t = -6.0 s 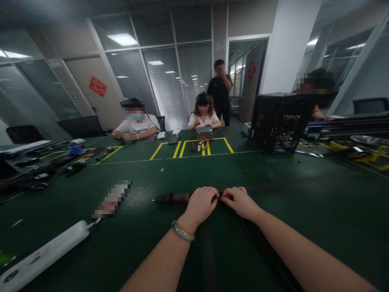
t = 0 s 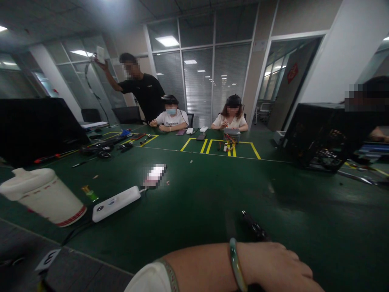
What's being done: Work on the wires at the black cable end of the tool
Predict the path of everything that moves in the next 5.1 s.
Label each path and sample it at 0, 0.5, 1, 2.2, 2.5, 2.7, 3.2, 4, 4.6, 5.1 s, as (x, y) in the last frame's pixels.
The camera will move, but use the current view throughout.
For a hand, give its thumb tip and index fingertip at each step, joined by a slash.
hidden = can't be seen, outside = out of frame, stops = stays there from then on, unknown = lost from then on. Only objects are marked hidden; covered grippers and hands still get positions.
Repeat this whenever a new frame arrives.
black electric screwdriver with cable: (267, 242) (250, 240) (220, 201) (213, 186) stops
left hand: outside (270, 283)/(276, 256) (232, 218)/(240, 205) (239, 194)/(241, 190) (240, 193)/(241, 191) stops

